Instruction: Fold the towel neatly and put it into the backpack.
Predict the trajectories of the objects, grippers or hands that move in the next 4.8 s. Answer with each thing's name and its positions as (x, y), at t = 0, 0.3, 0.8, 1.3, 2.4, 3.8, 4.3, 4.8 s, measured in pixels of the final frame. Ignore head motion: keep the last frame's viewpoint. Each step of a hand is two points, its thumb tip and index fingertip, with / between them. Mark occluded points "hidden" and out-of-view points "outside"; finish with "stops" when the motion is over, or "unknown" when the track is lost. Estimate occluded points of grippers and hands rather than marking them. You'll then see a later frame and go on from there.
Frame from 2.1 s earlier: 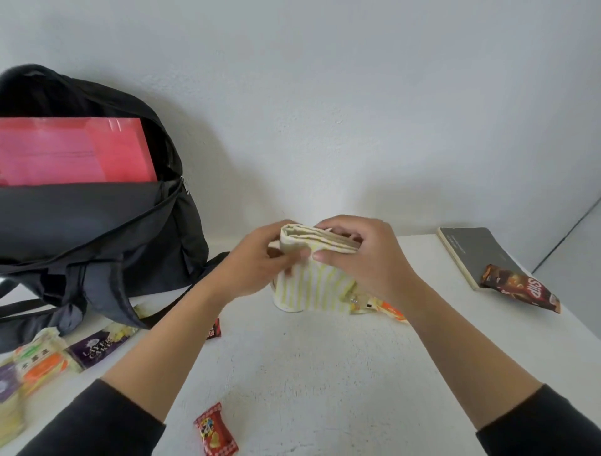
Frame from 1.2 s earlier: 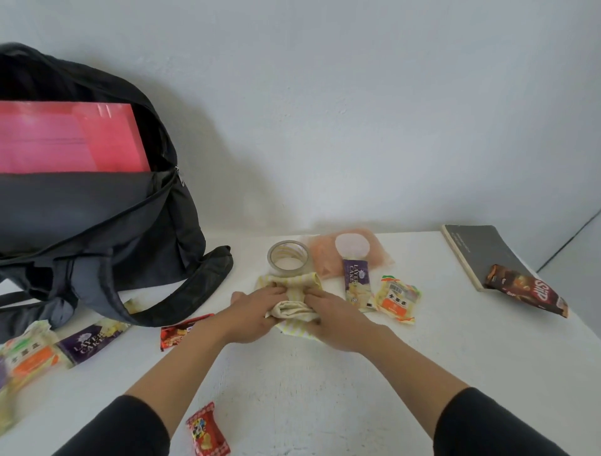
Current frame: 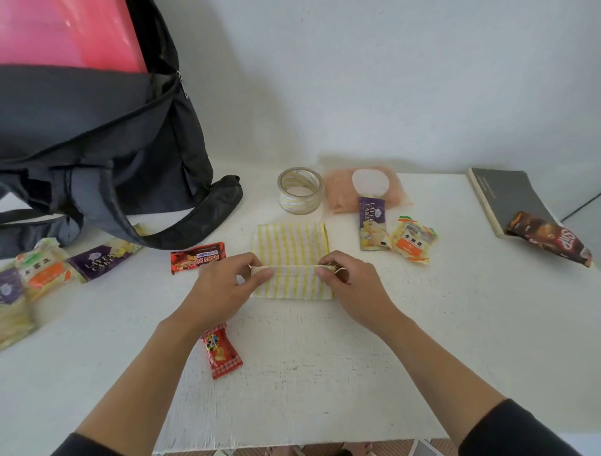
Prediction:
yellow striped towel: (292, 262) (293, 260) (292, 260) (295, 257) (293, 243) (131, 76) (81, 3) (114, 44)
black backpack: (101, 122) (101, 122) (101, 122) (101, 122) (101, 122) (101, 122) (90, 132) (79, 122)
left hand: (272, 267)/(264, 276) (275, 265)/(264, 254) (275, 288)/(280, 267) (269, 268)/(270, 264) (288, 252)/(274, 238) (147, 119)/(140, 94) (81, 88)/(99, 79) (88, 125)/(108, 86)
right hand: (320, 267)/(320, 271) (315, 262)/(318, 261) (315, 276)/(315, 268) (330, 286)/(318, 264) (314, 244)/(311, 239) (121, 51)/(130, 76) outside (104, 40)/(113, 43)

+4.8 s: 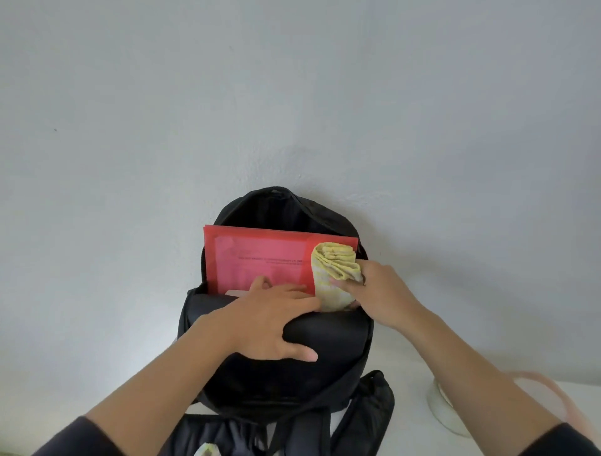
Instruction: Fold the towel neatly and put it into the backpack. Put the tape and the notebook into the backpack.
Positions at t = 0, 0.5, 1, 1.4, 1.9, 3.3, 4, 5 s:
yellow striped towel: (334, 275) (334, 272) (330, 274) (326, 275) (332, 278) (336, 292) (326, 288) (326, 288)
roll of clear tape: (447, 409) (447, 409) (447, 409) (447, 409) (447, 409) (447, 409) (448, 395) (422, 314)
left hand: (319, 351)/(326, 308) (324, 300)/(311, 300) (329, 273)/(314, 269) (324, 281)/(322, 265) (329, 283)/(322, 273) (333, 287)/(334, 287) (444, 375)/(432, 372) (430, 315)/(426, 288)
right hand: (331, 274)/(331, 271) (335, 274)/(345, 267) (329, 295)/(341, 273) (329, 297)/(330, 301) (326, 289)/(338, 254) (356, 297)/(348, 291) (474, 386)/(478, 378) (466, 308)/(462, 307)

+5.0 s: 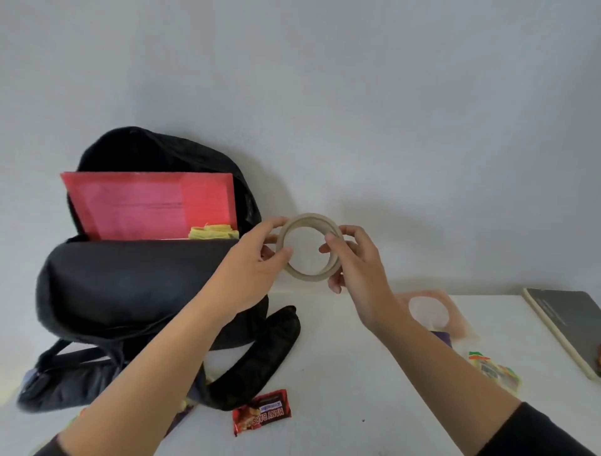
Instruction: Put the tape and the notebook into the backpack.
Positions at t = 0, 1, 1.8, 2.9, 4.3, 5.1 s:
yellow striped towel: (213, 232) (213, 232) (207, 254) (204, 234) (196, 232) (196, 232)
roll of clear tape: (310, 247) (201, 196) (200, 188) (195, 175) (156, 184) hidden
red plastic folder: (153, 206) (153, 206) (153, 206) (153, 206) (137, 216) (141, 206)
left hand: (290, 245)/(293, 220) (207, 238)/(202, 237) (203, 262)/(206, 256) (197, 226)/(194, 235) (117, 197)/(139, 193) (141, 189)/(143, 151)
right hand: (329, 235)/(329, 235) (228, 194)/(231, 190) (221, 193)/(238, 166) (222, 178)/(239, 158) (173, 192)/(162, 179) (205, 152)/(183, 146)

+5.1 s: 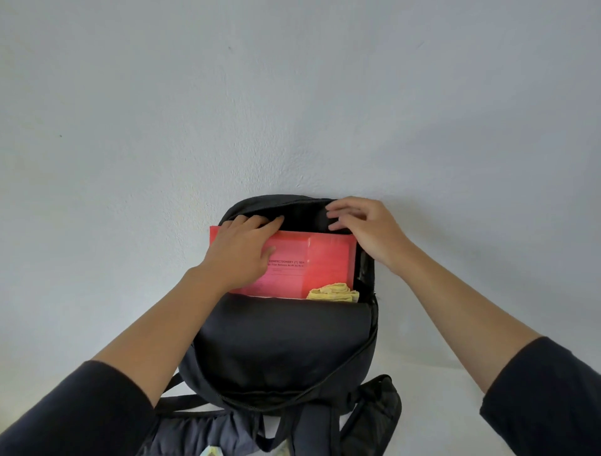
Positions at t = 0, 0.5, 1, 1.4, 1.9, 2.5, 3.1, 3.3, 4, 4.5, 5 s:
gray notebook: hidden hidden hidden outside outside outside outside outside outside (557, 345) (383, 261)
left hand: (273, 244)/(279, 210) (243, 234)/(237, 201) (350, 325)/(333, 307) (375, 320)/(362, 304) (460, 342)/(462, 347) outside outside outside outside (582, 309)/(582, 298) (263, 280)/(280, 278)
right hand: (344, 217)/(325, 210) (345, 275)/(353, 275) (362, 288)/(371, 311) (382, 281)/(391, 298) (460, 327)/(450, 340) outside outside outside outside outside (428, 278)/(424, 264)

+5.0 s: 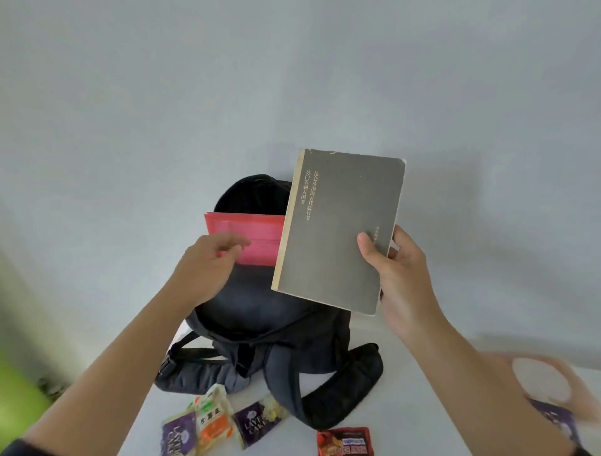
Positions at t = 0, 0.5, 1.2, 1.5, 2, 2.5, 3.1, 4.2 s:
gray notebook: (340, 231) (272, 206) (252, 230) (253, 231) (262, 236) (261, 238) (279, 203) (259, 232)
black backpack: (268, 296) (276, 302) (281, 295) (283, 296) (280, 295) (278, 297) (275, 299) (278, 309)
left hand: (237, 246)/(252, 245) (240, 270)/(234, 285) (244, 270)/(240, 275) (247, 268)/(243, 271) (245, 261)/(234, 250) (236, 269)/(249, 280) (234, 266)/(222, 287) (224, 291)/(246, 297)
right hand: (360, 240)/(360, 229) (282, 208)/(285, 196) (262, 226)/(261, 224) (267, 224)/(268, 217) (279, 236)/(278, 226) (279, 238)/(277, 225) (296, 209)/(298, 202) (276, 242)/(274, 232)

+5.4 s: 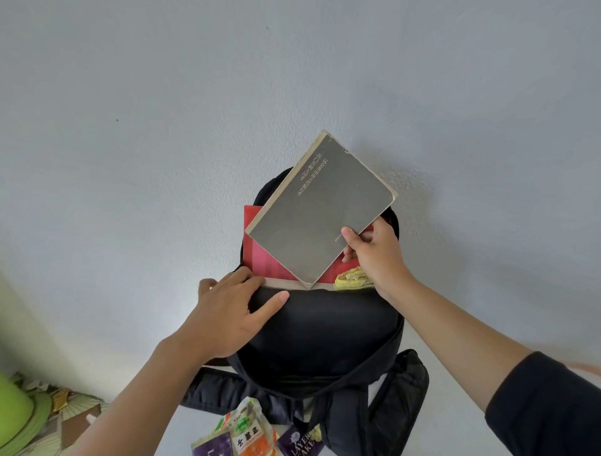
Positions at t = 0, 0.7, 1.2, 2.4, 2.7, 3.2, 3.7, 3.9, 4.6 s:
gray notebook: (320, 209) (306, 204) (302, 232) (301, 230) (311, 240) (299, 246) (301, 267) (302, 271) (311, 285)
left hand: (281, 291)/(271, 289) (283, 298)/(280, 296) (281, 300)/(277, 297) (284, 300)/(288, 293) (282, 299)/(280, 290) (297, 288)/(261, 242) (268, 263)/(280, 248) (282, 268)/(284, 262) (301, 279)/(301, 293)
right hand: (345, 229)/(349, 224) (329, 236)/(329, 227) (327, 253)/(327, 255) (328, 253)/(325, 233) (337, 262)/(334, 239) (324, 267)/(314, 224) (324, 270)/(319, 256) (323, 268)/(320, 264) (303, 292)/(322, 293)

